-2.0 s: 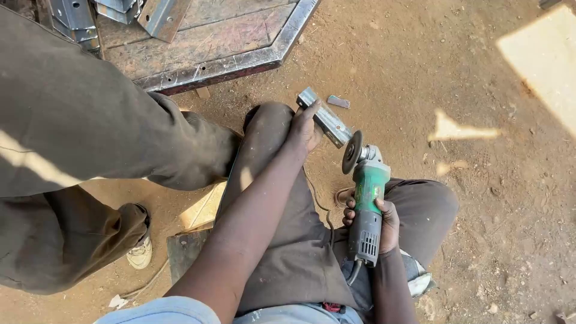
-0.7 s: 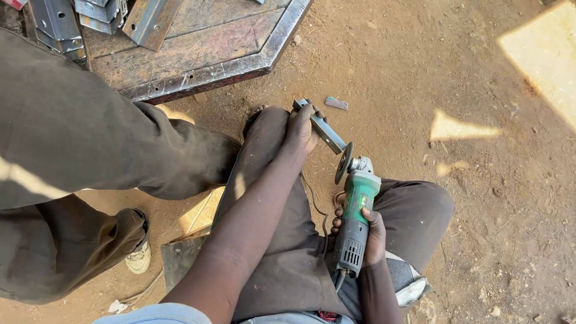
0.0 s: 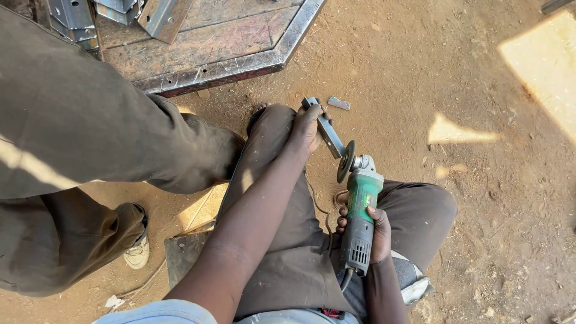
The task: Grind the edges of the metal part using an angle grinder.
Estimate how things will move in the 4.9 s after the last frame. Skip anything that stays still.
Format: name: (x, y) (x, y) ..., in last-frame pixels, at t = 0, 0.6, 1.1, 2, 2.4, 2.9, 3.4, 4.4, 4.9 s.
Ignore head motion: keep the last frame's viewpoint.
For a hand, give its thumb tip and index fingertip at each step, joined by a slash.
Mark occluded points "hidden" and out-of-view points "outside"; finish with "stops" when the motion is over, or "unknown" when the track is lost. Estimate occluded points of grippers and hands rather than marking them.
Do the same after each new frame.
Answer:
green angle grinder: (362, 203) (362, 206) (385, 206) (366, 206) (375, 193) (368, 187) (381, 200) (385, 203) (401, 216)
metal angle bracket with holes: (325, 128) (325, 122) (329, 122) (327, 118) (323, 122) (325, 128) (329, 118) (331, 129) (340, 164)
left hand: (324, 109)/(319, 104) (322, 104)/(314, 98) (302, 89)/(318, 94) (301, 93)/(309, 94) (308, 97)/(307, 102) (315, 105)/(313, 110) (321, 91)/(322, 90) (329, 94)/(332, 97) (353, 153)/(338, 160)
right hand: (369, 209)/(347, 203) (365, 211)/(345, 205) (395, 216)/(369, 200) (367, 214)/(352, 201) (367, 198)/(384, 196) (349, 194)/(377, 186) (369, 205)/(381, 200) (377, 206)/(385, 204) (395, 214)/(402, 212)

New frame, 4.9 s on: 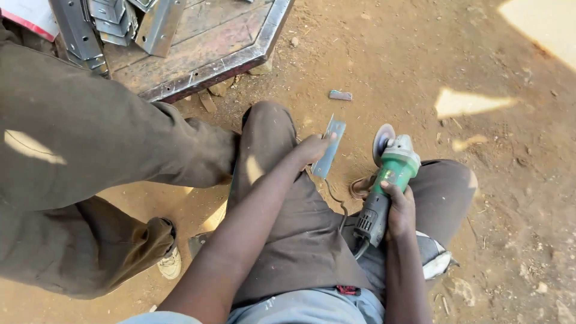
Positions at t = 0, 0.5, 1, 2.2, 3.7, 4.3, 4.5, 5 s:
green angle grinder: (389, 184) (377, 185) (383, 187) (369, 182) (387, 184) (379, 186) stops
metal angle bracket with holes: (328, 147) (340, 152) (336, 141) (328, 140) (332, 143) (333, 136) stops
left hand: (337, 133)/(328, 144) (344, 136)/(333, 155) (324, 128)/(326, 138) (318, 130)/(319, 135) (329, 123)/(341, 144) (329, 125)/(330, 145) stops
right hand: (382, 182)/(391, 180) (364, 184)/(381, 185) (375, 186)/(379, 182) (375, 184)/(359, 184) (381, 186)/(371, 187) (390, 189)/(365, 182) stops

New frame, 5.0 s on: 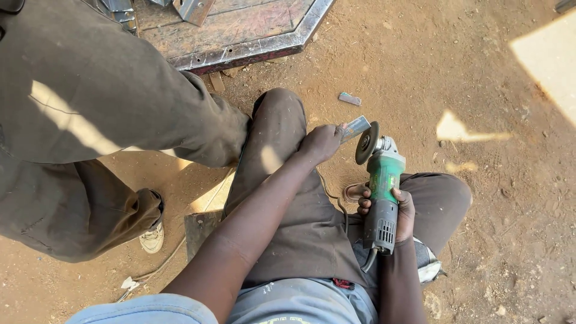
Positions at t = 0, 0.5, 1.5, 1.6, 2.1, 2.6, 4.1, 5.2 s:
green angle grinder: (383, 188) (380, 186) (372, 188) (373, 186) (384, 187) (406, 188) (412, 180) (393, 168)
metal angle bracket with holes: (346, 134) (344, 142) (342, 136) (344, 139) (339, 141) (346, 152) (342, 135) outside
left hand: (343, 123)/(339, 142) (344, 134)/(337, 140) (341, 126)/(335, 136) (347, 131)/(337, 139) (348, 115)/(342, 133) (350, 143)/(349, 150) (344, 122)/(341, 129) outside
right hand: (394, 193)/(369, 183) (386, 190)/(367, 188) (366, 187)/(371, 185) (367, 187)/(374, 185) (378, 187)/(383, 186) (399, 188)/(409, 186) (401, 179)/(411, 176) (396, 163)/(379, 170)

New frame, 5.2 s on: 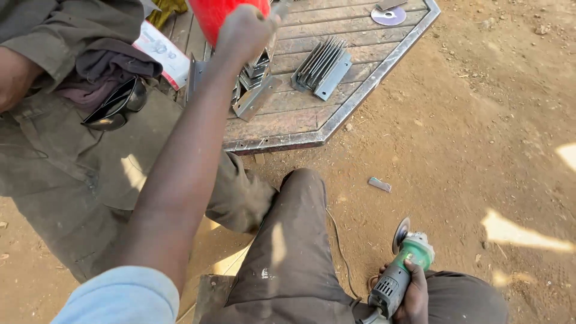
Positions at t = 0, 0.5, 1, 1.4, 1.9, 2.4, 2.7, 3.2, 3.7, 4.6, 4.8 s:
green angle grinder: (403, 267) (402, 272) (401, 284) (402, 285) (403, 283) (399, 277) (402, 277) stops
metal angle bracket with holes: (333, 76) (339, 77) (326, 131) (324, 135) (365, 227) (365, 241) (365, 243) (367, 242) (371, 234) (374, 239) (374, 239)
left hand: (278, 17)/(262, 38) (320, 80)/(321, 83) (321, 148)/(308, 135) (320, 145)/(305, 130) (364, 212)/(363, 219) (362, 223)/(360, 237) (365, 227)/(361, 239) (365, 225)/(364, 238) (367, 234)/(364, 236) stops
right hand: (407, 262)/(389, 266) (403, 264)/(391, 268) (402, 276)/(392, 277) (404, 279)/(389, 281) (399, 279)/(393, 281) (384, 265)/(397, 274) (384, 266)/(397, 272) (388, 267)/(399, 274) (390, 266)/(404, 276) stops

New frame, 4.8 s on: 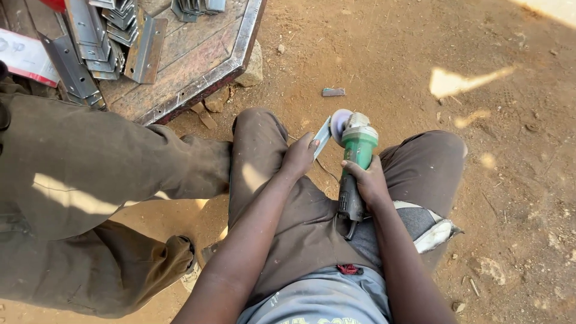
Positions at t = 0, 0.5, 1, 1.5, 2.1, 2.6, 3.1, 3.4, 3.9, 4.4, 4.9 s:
green angle grinder: (356, 161) (364, 160) (354, 163) (348, 162) (351, 161) (354, 160) (353, 161) (351, 162) (351, 164) (369, 153) (376, 130)
metal angle bracket with holes: (319, 141) (309, 136) (303, 137) (299, 138) (299, 140) (301, 142) (300, 142) (300, 142) (296, 133) (311, 140) (318, 151)
left hand: (316, 141)/(314, 147) (301, 128)/(307, 128) (290, 118)/(291, 130) (288, 119)/(291, 133) (290, 120)/(291, 134) (295, 124)/(294, 136) (294, 124)/(293, 134) (293, 124)/(293, 134) (291, 115)/(294, 131) (312, 126)/(318, 131) (323, 138)/(327, 141)
right hand: (340, 159)/(358, 160) (358, 161)/(361, 164) (362, 161)/(341, 161) (355, 161)/(337, 162) (359, 164)/(340, 162) (360, 161)/(343, 161) (359, 163)/(342, 164) (357, 164)/(339, 164) (355, 167)/(341, 166) (365, 155)/(358, 155) (362, 146)/(383, 119)

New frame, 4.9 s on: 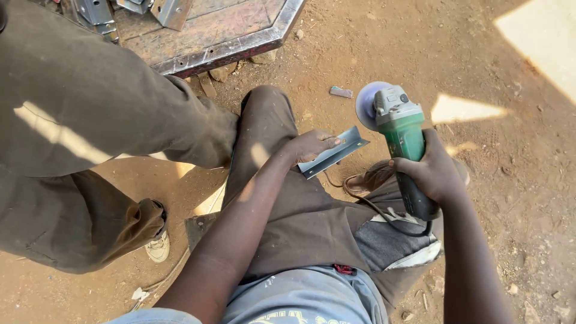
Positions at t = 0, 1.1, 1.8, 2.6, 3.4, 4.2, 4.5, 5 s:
green angle grinder: (407, 148) (420, 167) (382, 177) (365, 177) (365, 175) (366, 174) (362, 176) (360, 176)
metal angle bracket with holes: (334, 153) (341, 154) (323, 133) (326, 135) (324, 136) (326, 137) (322, 133) (323, 129)
left hand: (344, 141)/(345, 145) (348, 145)/(344, 147) (312, 112)/(319, 130) (324, 131)/(320, 134) (323, 132)/(318, 137) (325, 135)/(322, 140) (322, 130)/(317, 135) (319, 120)/(317, 128)
right hand: (390, 161)/(414, 140) (409, 178)/(423, 163) (387, 178)/(368, 174) (372, 174)/(353, 173) (370, 175)/(352, 175) (371, 174)/(354, 175) (368, 176)/(351, 176) (365, 175)/(350, 179)

